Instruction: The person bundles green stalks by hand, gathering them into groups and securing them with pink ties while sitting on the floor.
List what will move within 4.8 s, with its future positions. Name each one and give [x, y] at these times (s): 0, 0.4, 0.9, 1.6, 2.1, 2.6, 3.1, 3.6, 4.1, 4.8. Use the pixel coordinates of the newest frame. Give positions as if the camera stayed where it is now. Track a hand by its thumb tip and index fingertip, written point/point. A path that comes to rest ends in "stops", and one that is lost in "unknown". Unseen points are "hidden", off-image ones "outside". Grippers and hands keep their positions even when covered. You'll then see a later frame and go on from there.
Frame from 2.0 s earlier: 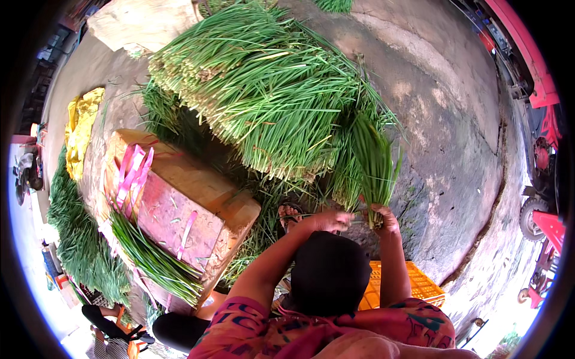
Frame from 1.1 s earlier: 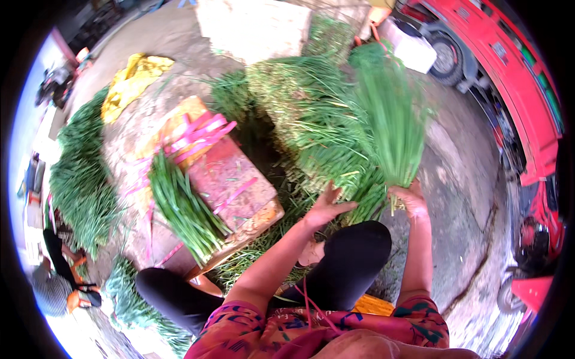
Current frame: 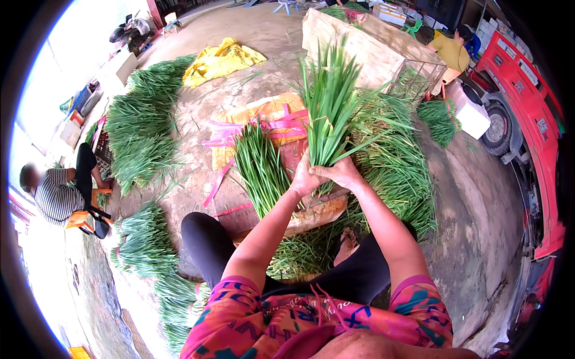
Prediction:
bunch of long green stalks: [329, 117] [376, 124] [395, 147] [400, 151] [397, 147] [406, 151] [401, 150] [401, 153] [399, 150] [395, 156]
left hand: [336, 172]/[325, 144] [342, 171]/[334, 142] [341, 184]/[339, 184] [351, 200]/[354, 201] [341, 178]/[341, 181] [345, 227]/[349, 225] [349, 178]/[348, 182] [366, 200]/[367, 203] [333, 182]/[331, 188] [324, 245]/[321, 241]
right hand: [313, 172]/[322, 139] [355, 134]/[360, 129] [389, 137]/[392, 134] [398, 139]/[399, 136] [388, 139]/[390, 135] [408, 138]/[408, 135] [402, 138]/[402, 135] stops

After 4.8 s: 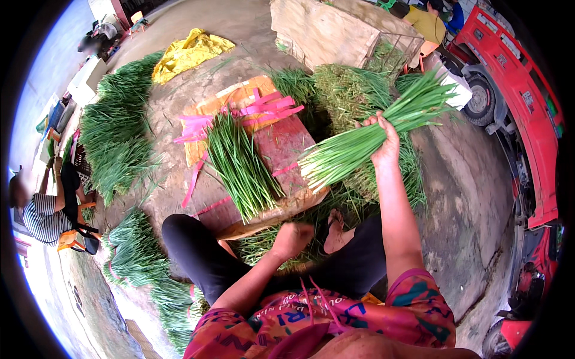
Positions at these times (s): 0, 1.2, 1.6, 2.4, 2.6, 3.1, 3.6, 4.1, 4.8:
bunch of long green stalks: [377, 133] [392, 146] [393, 148] [386, 154] [382, 156] [380, 153] [379, 150] [384, 152] [357, 151]
left hand: [311, 233]/[307, 229] [307, 240]/[300, 217] [308, 203]/[311, 204] [318, 152]/[321, 155] [339, 147]/[344, 145] [329, 191]/[339, 179] [328, 162]/[334, 159] [302, 162]/[309, 163] [304, 219]/[309, 214]
right hand: [384, 118]/[380, 113] [411, 126]/[404, 120] [410, 129]/[401, 122] [400, 140]/[386, 133] [391, 138]/[378, 133] [388, 132]/[376, 125] [385, 135]/[372, 128] [389, 140]/[377, 134] [362, 139]/[346, 134]

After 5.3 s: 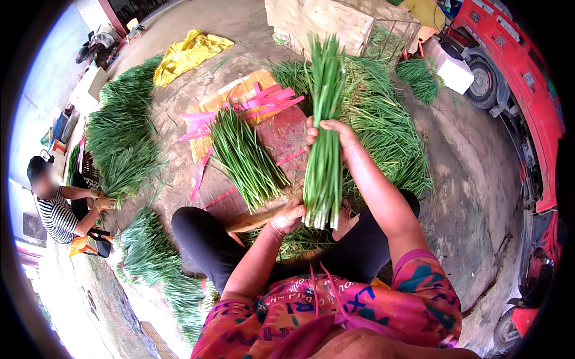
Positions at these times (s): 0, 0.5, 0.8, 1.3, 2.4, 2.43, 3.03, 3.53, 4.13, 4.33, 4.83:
bunch of long green stalks: [326, 139] [287, 162] [294, 159] [294, 157] [297, 163] stops
left hand: [301, 208]/[320, 186] [309, 203]/[317, 200] [320, 207]/[318, 204] [315, 200]/[317, 193] [303, 201]/[322, 198] [303, 201]/[322, 198] [301, 199]/[320, 196] [303, 198]/[324, 196] [303, 199]/[321, 197] [304, 198]/[323, 197] [312, 208]/[327, 200]
right hand: [324, 121]/[308, 121] [302, 157]/[312, 152] [295, 181]/[308, 167] [293, 198]/[300, 201] [317, 196]/[323, 195] [317, 195]/[323, 194] [322, 208]/[320, 204] [323, 207]/[323, 206] [319, 209]/[322, 205] [317, 205]/[322, 204] [335, 177]/[335, 182]

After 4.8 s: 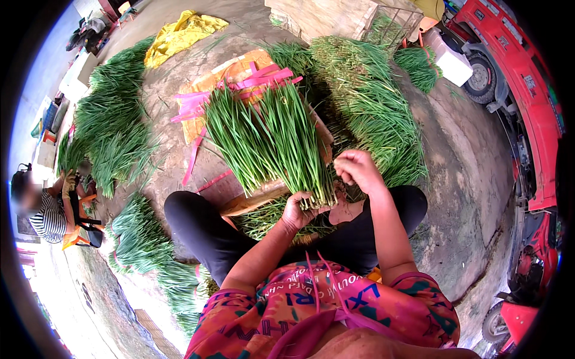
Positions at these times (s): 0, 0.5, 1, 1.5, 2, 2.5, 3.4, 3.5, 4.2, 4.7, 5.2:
left hand: [310, 191]/[325, 183] [303, 180]/[320, 184] [305, 183]/[323, 179] [302, 181]/[323, 178] [303, 180]/[327, 177] [303, 182]/[326, 178] [304, 181]/[326, 180] [304, 181]/[324, 180] [312, 188]/[326, 185] [307, 189]/[324, 182] [307, 189]/[323, 181]
right hand: [335, 160]/[335, 165] [309, 200]/[313, 198] [320, 185]/[316, 179] [321, 185]/[316, 178] [329, 168]/[328, 171] [353, 146]/[350, 145] [328, 182]/[327, 183] [323, 187]/[322, 184] [321, 177]/[322, 177] [320, 173]/[318, 172] [305, 177]/[309, 177]

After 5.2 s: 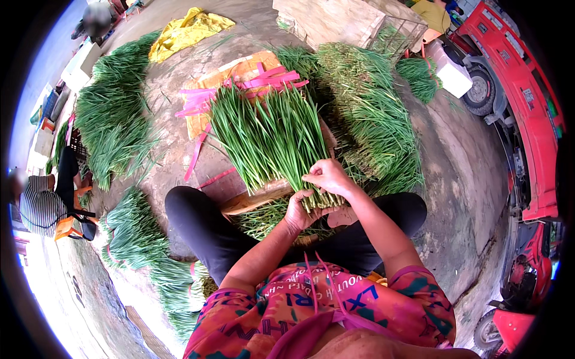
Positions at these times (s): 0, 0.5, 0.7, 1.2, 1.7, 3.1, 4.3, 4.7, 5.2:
right hand: [309, 178]/[313, 178] [330, 178]/[331, 181] [368, 166]/[367, 172] [323, 183]/[319, 170] [325, 161]/[325, 165] [328, 192]/[327, 189] [323, 196]/[326, 193] [344, 195]/[346, 201] [296, 173]/[301, 170]

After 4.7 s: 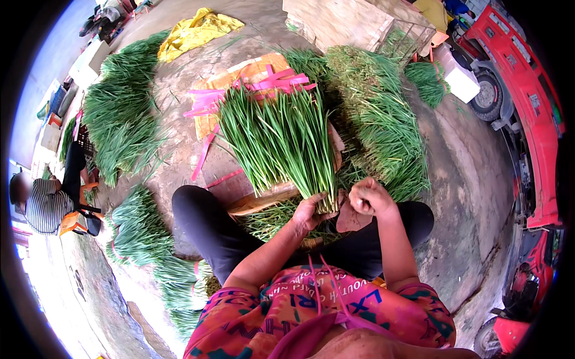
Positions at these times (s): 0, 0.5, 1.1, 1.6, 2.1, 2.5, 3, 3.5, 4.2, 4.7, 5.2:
bunch of long green stalks: [305, 150] [302, 149] [304, 151] [302, 148] [320, 136] [370, 164] [337, 74] [342, 116] [297, 151] [297, 150] [291, 152]
left hand: [324, 193]/[331, 193] [326, 194]/[330, 195] [316, 185]/[330, 189] [322, 193]/[328, 192] [321, 196]/[324, 191] [327, 205]/[330, 170] [323, 141]/[303, 99] [300, 153]/[294, 122] [307, 183]/[319, 182] [314, 196]/[317, 188] [289, 215]/[298, 206]
right hand: [348, 199]/[351, 204] [302, 175]/[307, 173] [342, 178]/[343, 180] [333, 184]/[333, 186] [326, 201]/[331, 180] [380, 165]/[354, 156] [308, 125]/[317, 103] [342, 103]/[321, 104] [316, 178]/[320, 165] [314, 186]/[312, 175] [321, 137]/[321, 136]

